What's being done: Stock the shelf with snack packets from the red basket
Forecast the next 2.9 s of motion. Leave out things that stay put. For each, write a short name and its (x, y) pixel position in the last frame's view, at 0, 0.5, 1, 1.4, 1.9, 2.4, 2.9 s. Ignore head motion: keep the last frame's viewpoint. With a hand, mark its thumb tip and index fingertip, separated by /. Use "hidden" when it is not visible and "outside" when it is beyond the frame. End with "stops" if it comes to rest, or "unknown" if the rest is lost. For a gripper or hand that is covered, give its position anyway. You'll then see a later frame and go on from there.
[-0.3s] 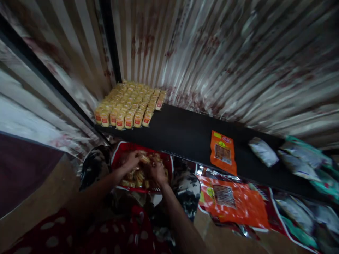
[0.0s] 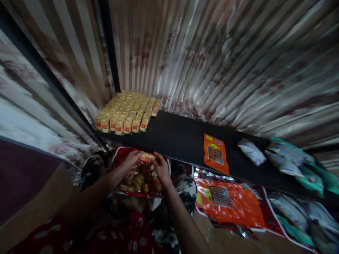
small yellow snack packet with red label: (147, 157) (151, 151) (160, 130) (158, 114) (156, 111) stops
left hand: (143, 152)/(144, 155) (150, 150)/(152, 147) (158, 133)/(158, 125) (160, 122)/(160, 118) (158, 118)/(157, 115) (157, 117)/(156, 114) (164, 112)/(163, 108)
right hand: (153, 159)/(152, 153) (156, 155)/(156, 151) (160, 135)/(160, 132) (159, 120)/(158, 118) (157, 115)/(157, 113) stops

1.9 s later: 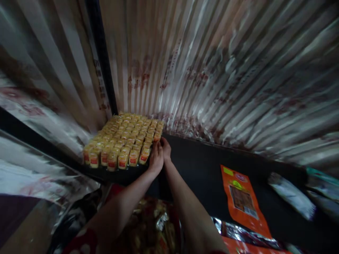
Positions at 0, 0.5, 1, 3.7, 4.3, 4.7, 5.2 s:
small yellow snack packet with red label: hidden hidden hidden hidden (140, 203) (156, 186) (161, 155)
left hand: (160, 147)/(159, 142) (158, 146)/(157, 141) (167, 140)/(165, 134) (138, 200)/(138, 199) (138, 211)/(141, 205) (152, 190)/(154, 180) (162, 170)/(162, 160)
right hand: (158, 143)/(158, 138) (157, 142)/(158, 138) (159, 142)/(160, 138) (143, 204)/(141, 199) (142, 215)/(142, 205) (158, 198)/(157, 190) (162, 161)/(162, 159)

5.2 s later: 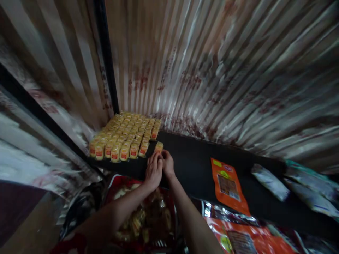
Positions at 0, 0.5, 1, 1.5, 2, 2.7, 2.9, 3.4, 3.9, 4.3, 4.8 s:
small yellow snack packet with red label: (158, 148) (155, 137) (154, 138) stops
small yellow snack packet with red label: hidden hidden hidden hidden hidden hidden hidden hidden (150, 210) (153, 198) (152, 190)
left hand: (159, 160)/(159, 153) (158, 147)/(156, 141) (157, 146)/(155, 141) (156, 146)/(156, 141) (151, 174)/(155, 168) (129, 203)/(134, 201) (137, 213)/(140, 211) unknown
right hand: (159, 154)/(159, 152) (156, 142)/(155, 141) (155, 142)/(155, 140) (155, 142)/(155, 140) (154, 166)/(153, 161) (140, 202)/(137, 201) (145, 203)/(144, 203) (146, 239)/(141, 233) unknown

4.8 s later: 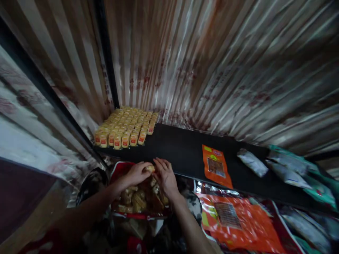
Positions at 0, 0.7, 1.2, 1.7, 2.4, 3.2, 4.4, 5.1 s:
small yellow snack packet with red label: (150, 169) (156, 138) (151, 132) (151, 132) (151, 131) (151, 129) (149, 132) (149, 132)
left hand: (149, 172)/(153, 167) (154, 146)/(154, 142) (153, 139)/(152, 135) stops
right hand: (155, 173)/(153, 161) (155, 140)/(155, 139) (152, 135)/(153, 131) (152, 134)/(155, 130) (152, 132)/(153, 130) (153, 132)/(155, 131) (160, 205)/(155, 198) (157, 196)/(158, 192)

